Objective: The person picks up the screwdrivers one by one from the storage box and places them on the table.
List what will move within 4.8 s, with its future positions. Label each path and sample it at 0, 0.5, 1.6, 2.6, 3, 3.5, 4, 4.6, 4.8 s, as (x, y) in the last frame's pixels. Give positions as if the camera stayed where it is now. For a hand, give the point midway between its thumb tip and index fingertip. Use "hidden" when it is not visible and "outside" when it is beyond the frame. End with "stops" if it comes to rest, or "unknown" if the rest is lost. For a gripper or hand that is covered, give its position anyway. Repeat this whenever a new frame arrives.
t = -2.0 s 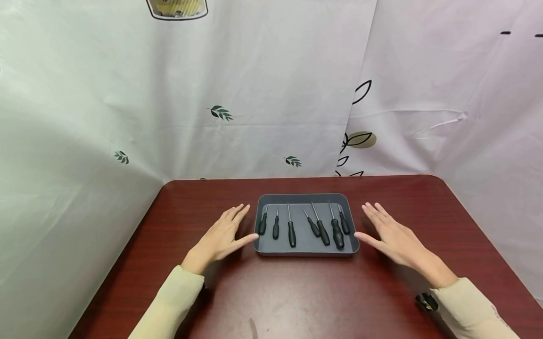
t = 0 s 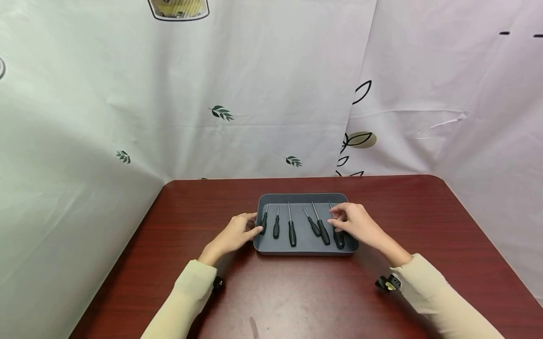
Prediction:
right hand: (326, 219) (315, 221) (305, 220) (303, 228) (304, 231) (304, 230) (303, 226) stops

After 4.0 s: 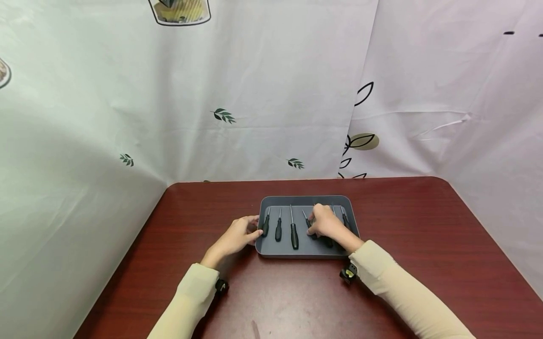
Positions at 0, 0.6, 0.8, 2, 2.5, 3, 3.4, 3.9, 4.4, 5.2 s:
short black-handled screwdriver: (309, 224) (309, 222) (310, 221) (317, 215) (323, 213) (334, 212) (343, 208) (357, 208) (366, 213) (370, 220)
right hand: (305, 228) (307, 226) (307, 226) (315, 217) (323, 215) (333, 213) (343, 211) (357, 211) (369, 215) (370, 224)

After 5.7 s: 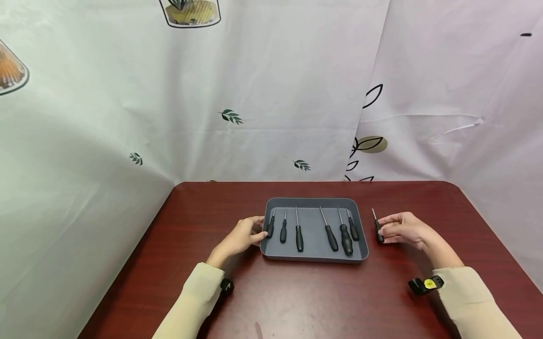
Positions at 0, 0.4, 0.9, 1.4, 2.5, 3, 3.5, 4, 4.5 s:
right hand: (378, 231) (381, 234) (381, 236) (381, 237) (381, 226) (377, 222) (368, 220) (358, 219) (347, 219)

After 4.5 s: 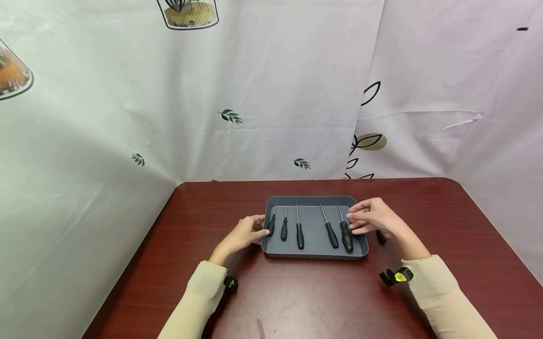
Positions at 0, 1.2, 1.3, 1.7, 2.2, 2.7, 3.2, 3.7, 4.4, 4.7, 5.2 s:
right hand: (346, 216) (316, 220) (314, 221) (308, 222) (301, 226) (295, 230) (295, 232) (291, 234) (297, 231) stops

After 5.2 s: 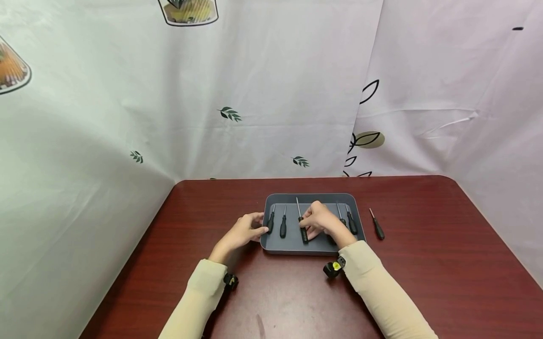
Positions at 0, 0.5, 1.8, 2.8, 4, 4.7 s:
long black-handled screwdriver: (302, 222) (304, 220) (309, 219) (312, 217) (318, 216) (325, 214)
right hand: (297, 226) (300, 224) (306, 222) (309, 223) (316, 219) (322, 218)

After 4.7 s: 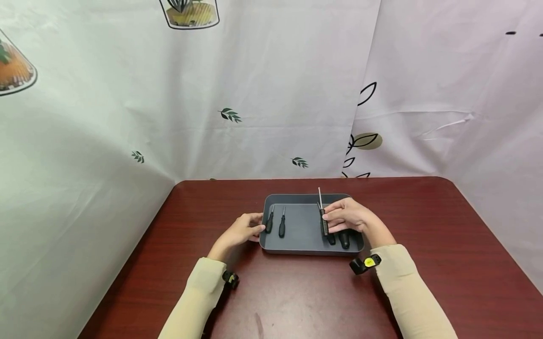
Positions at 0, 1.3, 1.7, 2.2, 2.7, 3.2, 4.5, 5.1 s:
long black-handled screwdriver: (323, 214) (338, 211) (345, 211) (350, 211) (356, 211) (366, 213) (391, 219) (396, 221)
right hand: (320, 218) (336, 215) (341, 215) (347, 215) (354, 215) (366, 217) (394, 223) (398, 225)

